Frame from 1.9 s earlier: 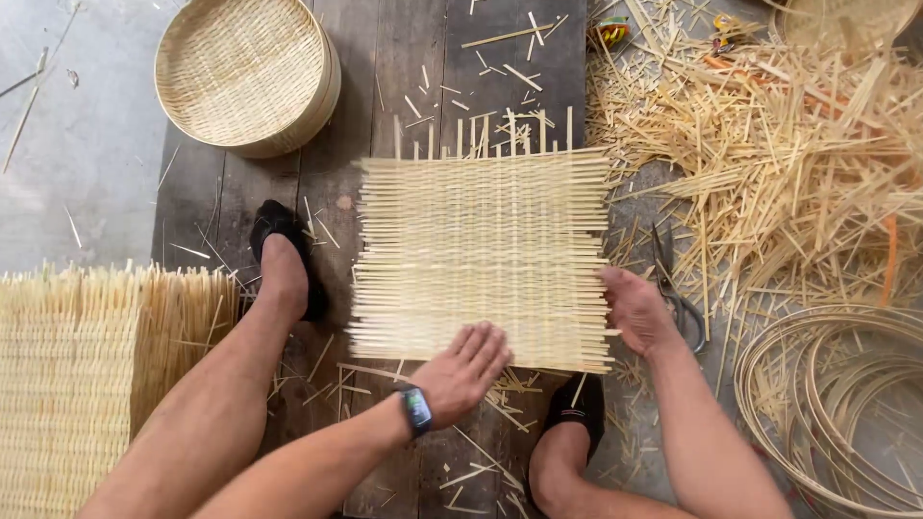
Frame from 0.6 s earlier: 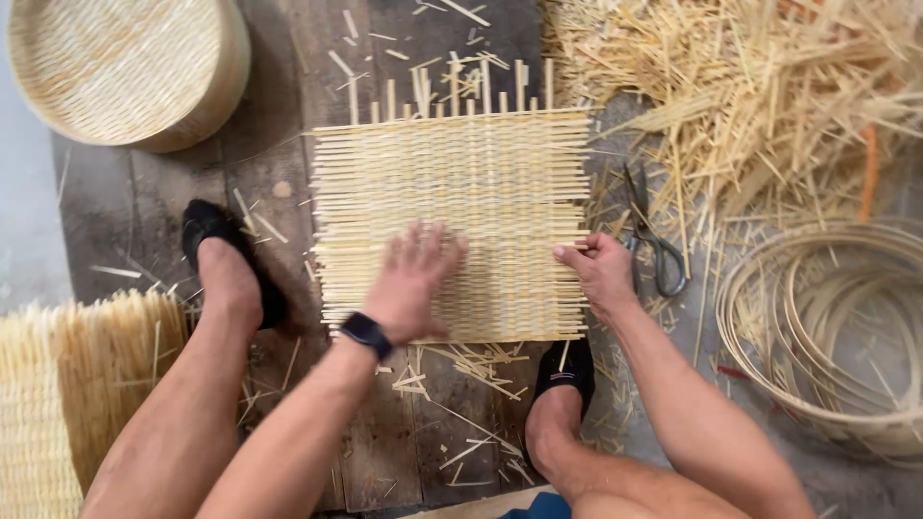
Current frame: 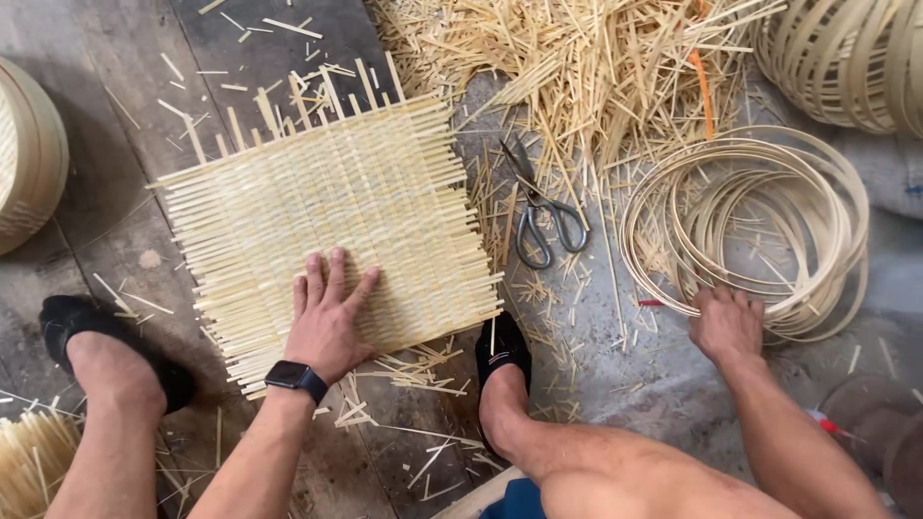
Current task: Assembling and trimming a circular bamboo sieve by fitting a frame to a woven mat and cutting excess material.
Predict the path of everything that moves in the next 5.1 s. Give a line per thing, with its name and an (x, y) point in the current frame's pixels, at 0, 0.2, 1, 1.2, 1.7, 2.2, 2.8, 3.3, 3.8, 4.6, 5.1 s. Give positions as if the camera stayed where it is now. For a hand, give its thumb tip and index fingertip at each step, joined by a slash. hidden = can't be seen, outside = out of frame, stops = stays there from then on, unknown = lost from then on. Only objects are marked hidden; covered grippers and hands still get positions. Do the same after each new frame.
woven bamboo mat: (332, 238) (330, 234) (329, 237) (335, 245) (317, 261) stops
bamboo hoop: (733, 226) (734, 229) (831, 205) (847, 216) (454, 192) (345, 245) (282, 214) (347, 225) (348, 234) (354, 237) (355, 244)
left hand: (372, 348)/(377, 266) (375, 348)/(377, 262) (365, 337)/(365, 264) (369, 320)/(354, 253) (268, 210)/(322, 206) (140, 260)/(173, 279) (128, 277)/(160, 292) (245, 271)/(235, 266) (245, 277)/(242, 268) (258, 283)/(247, 275) (261, 290)/(252, 284)
right hand: (686, 325)/(697, 304) (689, 320)/(693, 309) (777, 281)/(789, 283) (779, 281)/(787, 289) (548, 331)/(534, 301) (446, 146)/(409, 118) (439, 169)/(417, 140) (441, 192)/(435, 166) (440, 204)/(445, 190) (446, 205)/(453, 195) (443, 219)/(450, 209)

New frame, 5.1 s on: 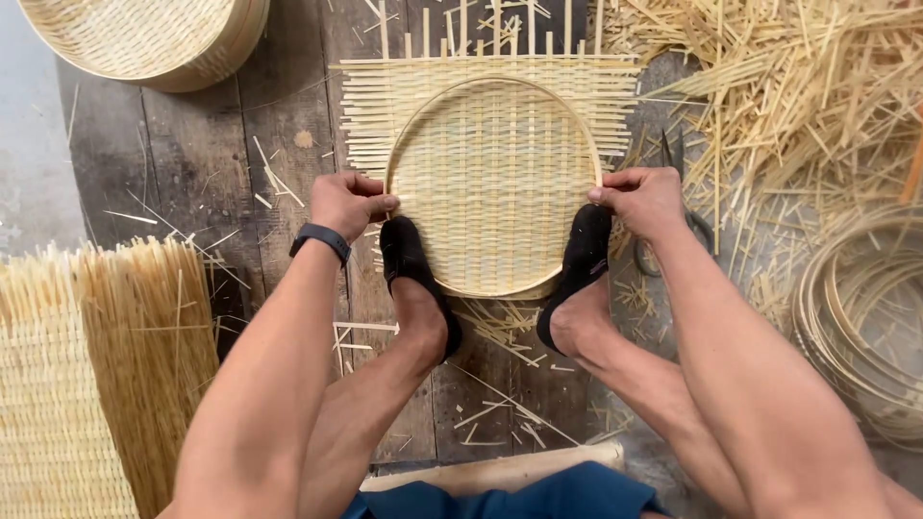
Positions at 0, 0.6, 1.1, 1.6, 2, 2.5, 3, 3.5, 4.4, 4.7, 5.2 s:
woven bamboo mat: (490, 176) (503, 160) (502, 172) (494, 169) (492, 164) (493, 158) (496, 183) (485, 175) (476, 199) (492, 174) (503, 197)
bamboo hoop: (493, 186) (510, 176) (501, 179) (501, 185) (501, 181) (495, 183) (494, 198) (484, 191) (470, 189) (481, 179) (493, 197)
left hand: (390, 199)/(382, 190) (493, 65)/(489, 61) (493, 71)/(488, 70) (487, 79)/(480, 78) (486, 76)/(481, 74) (499, 70)/(484, 82) (501, 73)/(478, 99) (424, 92)/(413, 135) (361, 170)/(364, 178) (356, 143)/(378, 169) (355, 149)/(353, 154)
right hand: (590, 191)/(598, 183) (484, 300)/(470, 219) (494, 285)/(494, 276) (452, 307)/(482, 246) (460, 288)/(471, 226) (515, 84)/(518, 86) (570, 97)/(560, 146) (561, 95)/(556, 133) (610, 228)/(610, 224) (579, 175)/(581, 185) (628, 188)/(586, 185)

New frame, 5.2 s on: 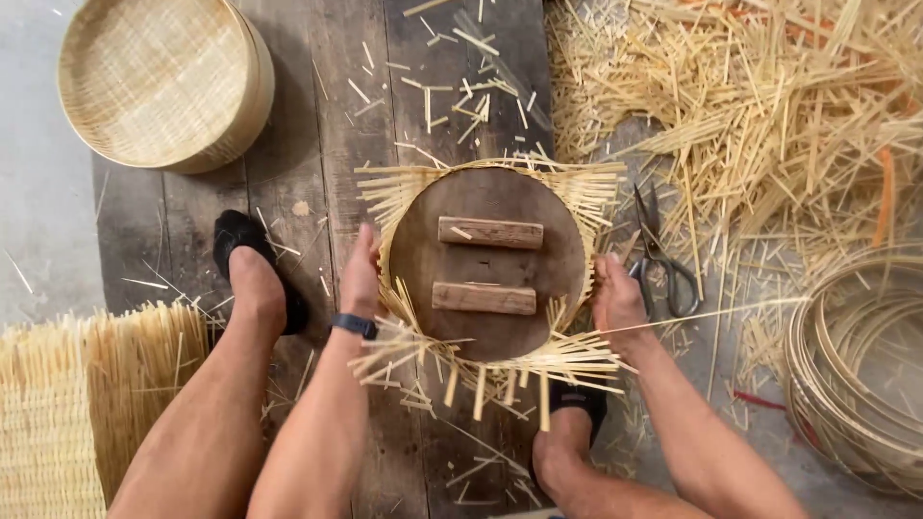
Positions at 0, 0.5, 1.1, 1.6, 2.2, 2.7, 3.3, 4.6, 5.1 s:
bamboo hoop: (487, 264) (489, 276) (492, 253) (492, 254) (494, 256) (498, 261) (505, 271) (490, 276) (492, 282)
round wooden mold: (487, 264) (490, 276) (491, 251) (491, 254) (493, 256) (498, 260) (503, 271) (490, 276) (492, 284)
metal scissors: (655, 257) (654, 274) (642, 367) (618, 293) (598, 258) (610, 247) (591, 230) (599, 256) (608, 250)
left hand: (363, 226)/(365, 229) (496, 332)/(521, 232) (540, 259)/(453, 212) (542, 264)/(454, 216) (540, 269)/(455, 218) (540, 284)/(468, 217) (532, 312)/(491, 220) (538, 260)/(458, 222) (548, 291)/(481, 223)
right hand: (612, 253)/(576, 250) (646, 326)/(678, 299) (629, 380)/(655, 370) (622, 313)/(649, 315) (596, 274)/(630, 258) (615, 263)/(647, 258) (592, 245)/(627, 232) (608, 270)/(637, 269) (607, 268)/(639, 251)

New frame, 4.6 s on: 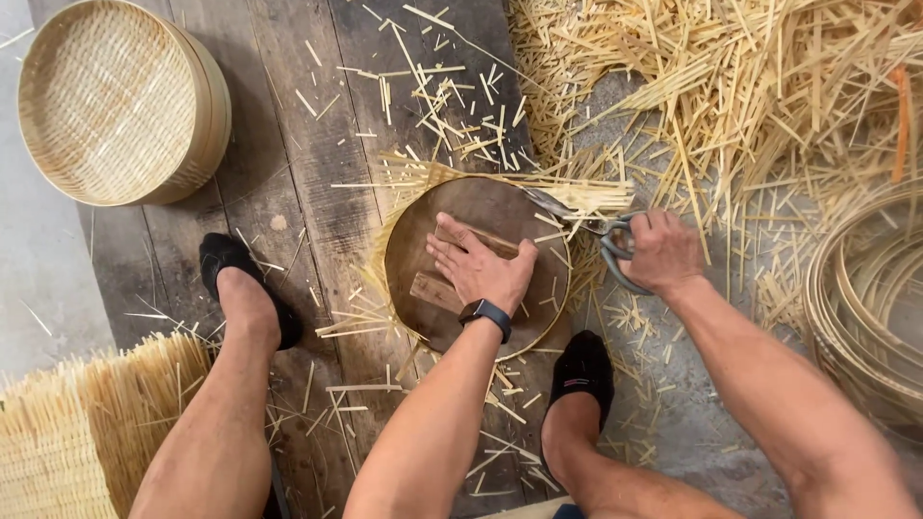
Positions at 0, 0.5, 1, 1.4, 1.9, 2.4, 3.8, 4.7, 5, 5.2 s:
metal scissors: (594, 226) (602, 220) (599, 226) (596, 219) (591, 217) (572, 215) (591, 229) (554, 213) (570, 215) (550, 210)
left hand: (526, 241)/(436, 214) (539, 273)/(458, 212) (532, 290)/(461, 218) (525, 311)/(477, 222) (494, 318)/(497, 230) (487, 314)/(499, 242) (478, 330)/(515, 291) (518, 250)/(472, 263) (514, 266)/(471, 261) (518, 271)/(479, 268)
right hand: (607, 240)/(638, 234) (603, 239)/(636, 216) (618, 234)/(639, 233) (624, 224)/(633, 223) (608, 232)/(636, 235) (600, 227)/(612, 222) (604, 238)/(628, 243) (568, 231)/(593, 210) (595, 229)/(601, 223) (579, 215)/(593, 203)

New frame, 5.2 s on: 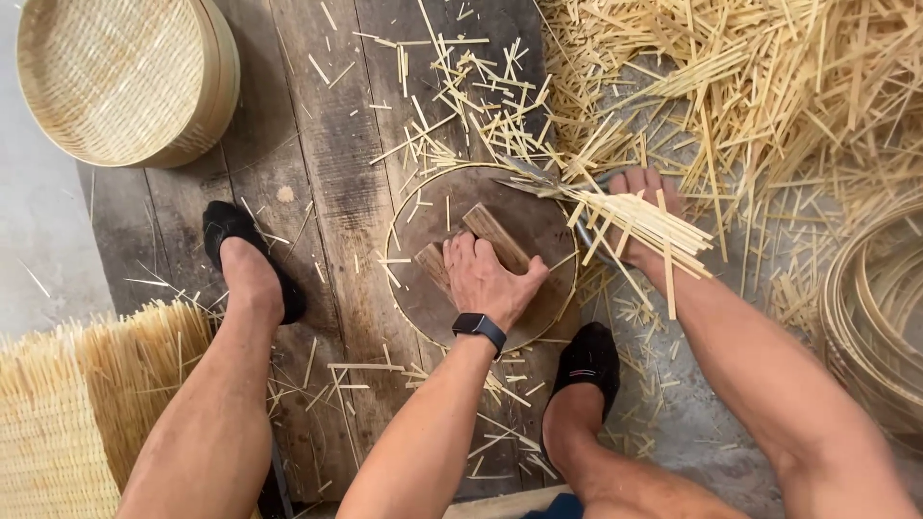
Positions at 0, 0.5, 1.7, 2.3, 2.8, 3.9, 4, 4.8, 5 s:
woven bamboo mat: (483, 258) (480, 265) (492, 264) (483, 263) (493, 271) (496, 240) (493, 251) (533, 218) (551, 218)
bamboo hoop: (483, 258) (480, 265) (492, 264) (483, 263) (493, 271) (496, 240) (493, 251) (533, 218) (551, 218)
round wooden mold: (483, 258) (480, 265) (493, 268) (482, 264) (494, 270) (496, 238) (494, 249) (546, 230) (566, 235)
metal scissors: (570, 196) (589, 193) (694, 236) stops
left hand: (534, 258)/(493, 254) (531, 285)/(494, 261) (548, 191)/(540, 182) (407, 206)/(393, 222) (415, 226)/(406, 224) (468, 322)/(466, 313) (461, 322)/(459, 310) (509, 245)/(493, 196) (538, 252)/(518, 203)
right hand: (600, 203)/(616, 192) (612, 191)/(623, 195) (580, 262)/(586, 259) (574, 289)/(585, 284) (573, 296)/(588, 293) (573, 291)/(571, 294) (569, 296)/(567, 298) (522, 265)/(533, 213) (544, 269)/(554, 219)

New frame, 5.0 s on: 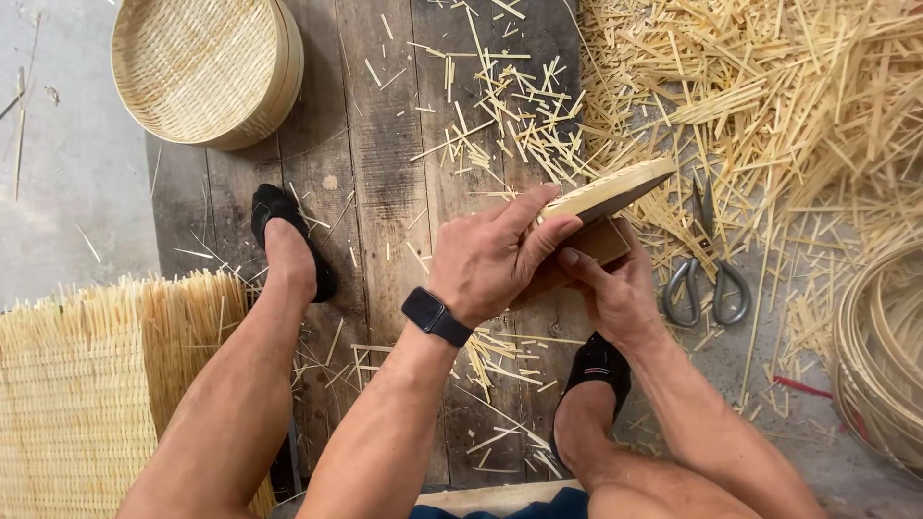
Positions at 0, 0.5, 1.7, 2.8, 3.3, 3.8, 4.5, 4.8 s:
woven bamboo mat: (580, 205) (541, 217) (507, 226) (404, 108) (151, 38) (167, 41) stops
bamboo hoop: (580, 205) (541, 217) (507, 226) (404, 108) (151, 38) (167, 41) stops
round wooden mold: (588, 231) (586, 281) hidden (516, 220) (516, 220) (516, 220) (516, 220) (491, 216)
woven bamboo mat: (72, 407) (72, 407) (72, 407) (72, 407) (72, 407) (72, 407) (72, 407) (69, 426)
left hand: (569, 227)/(552, 187) (500, 214)/(505, 182) (431, 299)/(436, 288) (356, 215)/(382, 200) (224, 125)/(227, 109) (229, 131)/(235, 111) (192, 184)/(157, 134) (123, 255)/(83, 193)
right hand: (569, 253)/(580, 212) (632, 297)/(619, 253) (608, 268)/(609, 271) (593, 316)/(591, 312) (607, 324)/(607, 318) (607, 326)/(607, 319) (610, 265)/(599, 263) (550, 282)/(549, 301)

